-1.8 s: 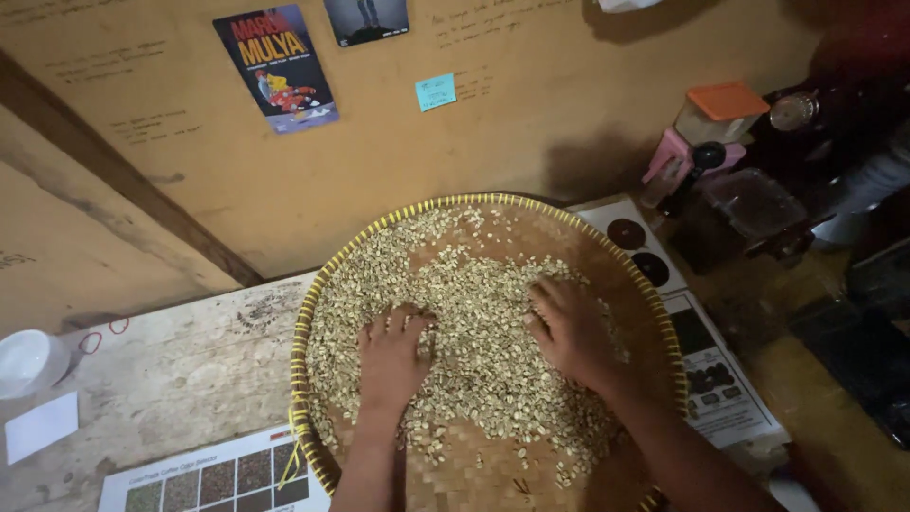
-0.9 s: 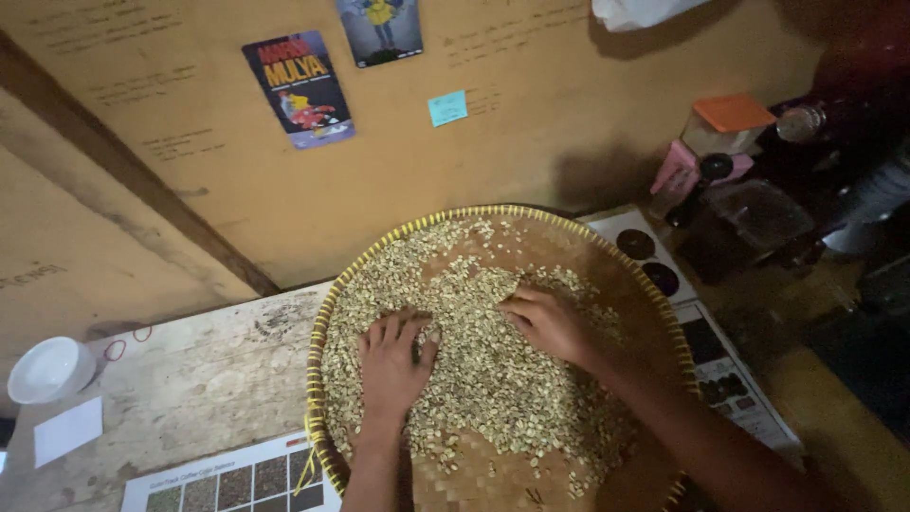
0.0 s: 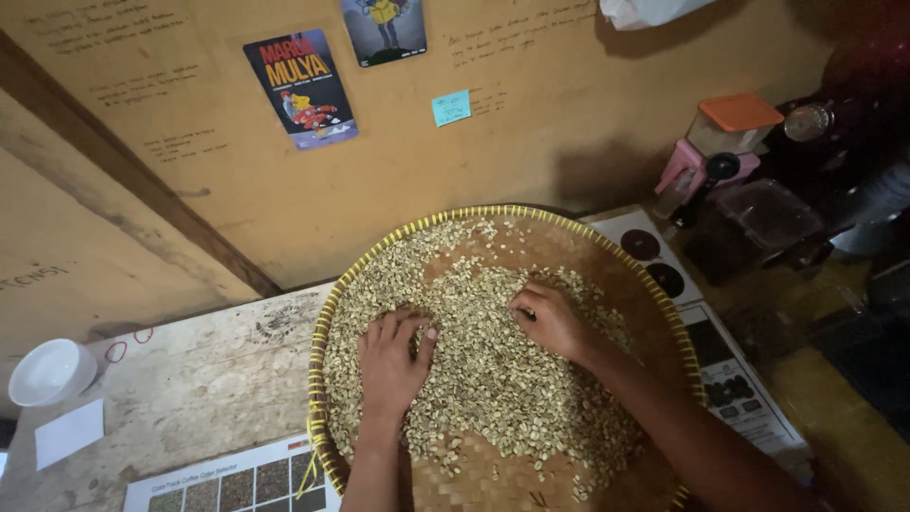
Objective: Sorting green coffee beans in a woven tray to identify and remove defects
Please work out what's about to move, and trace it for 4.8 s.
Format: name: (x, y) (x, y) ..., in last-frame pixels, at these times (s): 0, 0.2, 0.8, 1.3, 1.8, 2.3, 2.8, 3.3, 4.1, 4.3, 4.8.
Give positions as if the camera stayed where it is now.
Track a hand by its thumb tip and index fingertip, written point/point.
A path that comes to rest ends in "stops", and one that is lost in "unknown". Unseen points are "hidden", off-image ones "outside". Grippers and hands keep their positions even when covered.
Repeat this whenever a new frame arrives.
right hand: (515, 312)/(513, 308) (512, 312)/(512, 306) (538, 310)/(534, 304) (519, 326)/(512, 319) (486, 304)/(483, 303) (489, 299)/(491, 299) (485, 305)/(484, 303) (480, 297)/(487, 301) (518, 306)/(505, 308) (536, 284)/(518, 300) (501, 360)/(492, 358)

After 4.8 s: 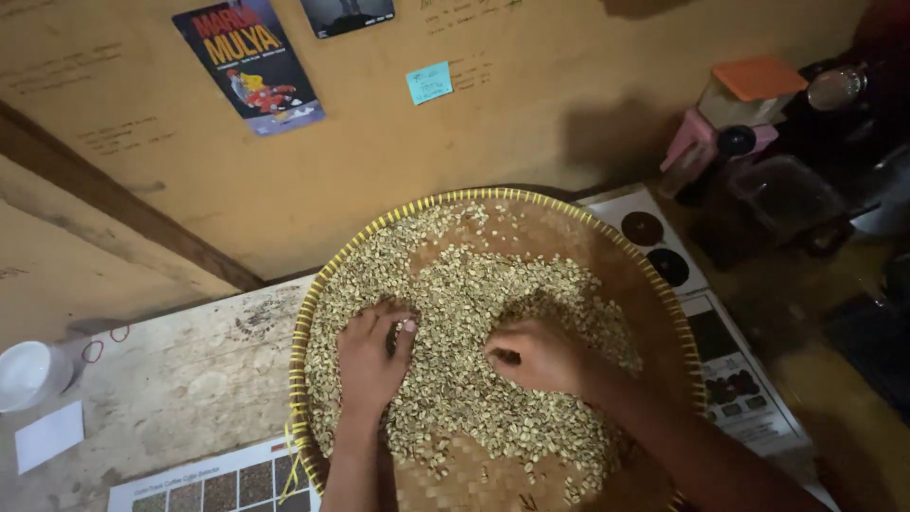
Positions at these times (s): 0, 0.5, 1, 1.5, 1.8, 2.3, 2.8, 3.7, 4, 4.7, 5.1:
pile of green coffee beans: (464, 338) (464, 338) (464, 338) (464, 338) (464, 338) (464, 338) (464, 338) (464, 338) (464, 338) (470, 333) (471, 317)
left hand: (412, 323)/(410, 317) (411, 322)/(409, 317) (411, 324)/(409, 318) (408, 321)/(409, 317) (410, 323)/(408, 316) (406, 321)/(409, 316) (409, 324)/(408, 319) (409, 330)/(409, 318) (408, 331)/(409, 317) (386, 322)/(386, 309) (339, 325)/(337, 315)
right hand: (493, 355)/(483, 353) (493, 357)/(489, 359) (516, 326)/(511, 332) (488, 343)/(479, 343) (479, 346)/(468, 342) (482, 327)/(477, 332) (493, 310)/(507, 337) (815, 248)/(825, 275) (611, 401)/(605, 347) outside/(422, 501) (398, 396)/(391, 374)

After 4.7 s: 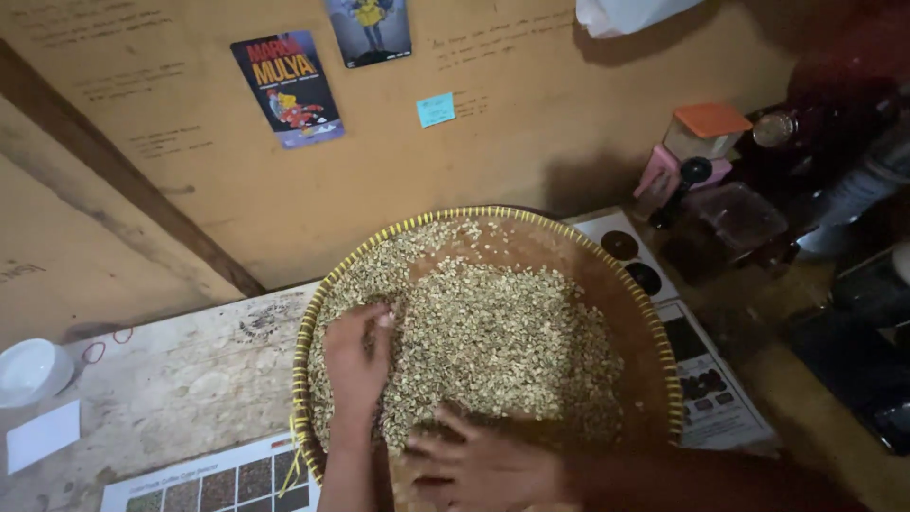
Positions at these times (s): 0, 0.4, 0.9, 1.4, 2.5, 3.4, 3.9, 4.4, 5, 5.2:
left hand: (387, 320)/(386, 309) (343, 321)/(342, 313) (358, 319)/(362, 313) (508, 393)/(513, 361) (433, 338)/(434, 319) (443, 336)/(445, 323) (471, 372)/(480, 343) (435, 336)/(432, 317) (433, 330)/(431, 313) (431, 329)/(429, 312)
right hand: outside/(417, 494) (395, 393)/(388, 374) (486, 382)/(468, 356) (538, 311)/(527, 285) (514, 354)/(500, 334) (526, 364)/(522, 366) (546, 342)/(538, 331) (580, 438)/(570, 429) (516, 375)/(528, 380) (524, 356)/(524, 364)

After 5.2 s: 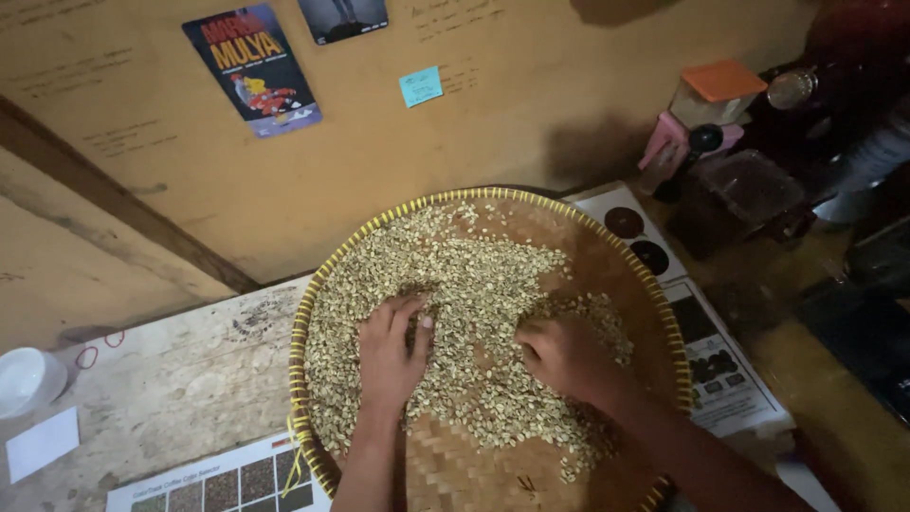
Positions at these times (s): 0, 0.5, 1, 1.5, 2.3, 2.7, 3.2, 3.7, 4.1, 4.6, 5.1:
left hand: (429, 320)/(425, 303) (425, 317)/(422, 299) (424, 318)/(422, 300) (427, 320)/(424, 301) (424, 321)/(409, 296) (446, 327)/(444, 301) (422, 320)/(417, 293) (363, 316)/(360, 295) (277, 335)/(277, 315) (281, 339)/(285, 320) (297, 334)/(303, 316)
right hand: (526, 342)/(527, 350) (497, 345)/(505, 348) (503, 342)/(503, 343) (518, 328)/(518, 325) (530, 317)/(517, 292) (524, 368)/(522, 320) (606, 477)/(623, 482) (489, 451)/(477, 439) (380, 475)/(368, 451) (377, 356)/(372, 319) (487, 375)/(477, 354)

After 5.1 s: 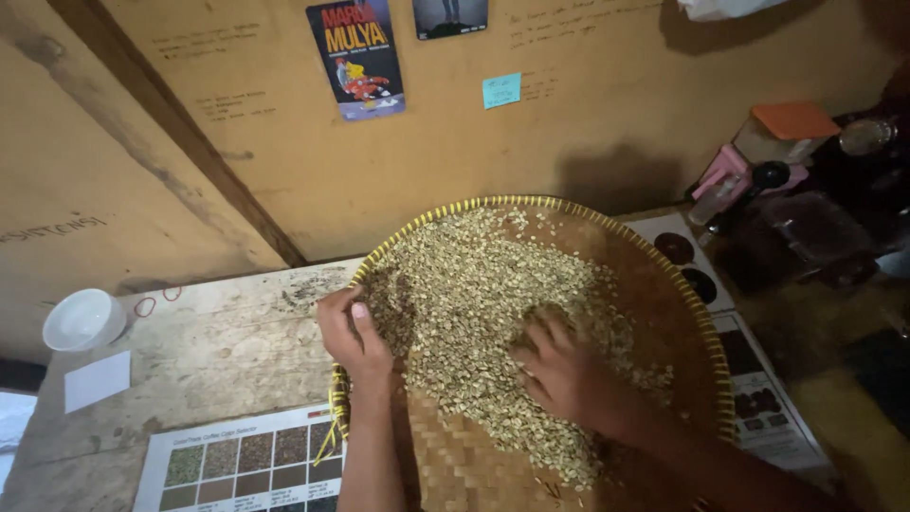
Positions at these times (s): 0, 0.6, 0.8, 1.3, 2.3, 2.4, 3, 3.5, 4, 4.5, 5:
left hand: (355, 307)/(360, 291) (366, 303)/(372, 287) (371, 300)/(378, 285) (372, 300)/(379, 284) (535, 361)/(542, 338) (514, 348)/(514, 328) (542, 372)/(546, 351) (470, 312)/(460, 298) (476, 311)/(478, 303) (459, 300)/(461, 286) (457, 301)/(457, 286)
right hand: (524, 376)/(517, 354) (460, 355)/(450, 331) (498, 307)/(496, 296) (430, 302)/(427, 271) (568, 311)/(557, 300) (565, 314)/(554, 303) (569, 314)/(561, 304) (570, 314)/(564, 305) (543, 347)/(540, 343) (519, 367)/(524, 365) (500, 372)/(510, 372)

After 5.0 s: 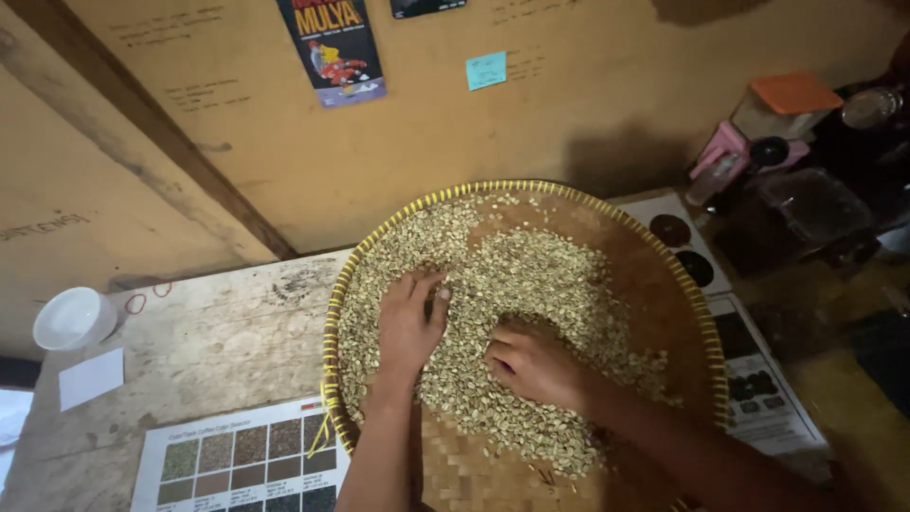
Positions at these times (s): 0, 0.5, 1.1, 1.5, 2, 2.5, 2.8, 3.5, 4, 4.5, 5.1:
left hand: (446, 294)/(446, 279) (447, 294)/(447, 279) (446, 293)/(446, 279) (445, 292)/(446, 279) (408, 283)/(412, 268) (357, 283)/(365, 266) (360, 283)/(369, 267) (357, 287)/(362, 269) (434, 288)/(437, 275) (507, 337)/(503, 310) (474, 307)/(474, 293)
right hand: (491, 364)/(501, 364) (496, 368)/(500, 362) (488, 365)/(490, 364) (489, 372)/(493, 370) (468, 464)/(440, 447) (394, 405)/(383, 365) (425, 371)/(424, 341) (404, 320)/(401, 297) (506, 356)/(488, 336) (576, 300)/(575, 287) (561, 309)/(555, 302)

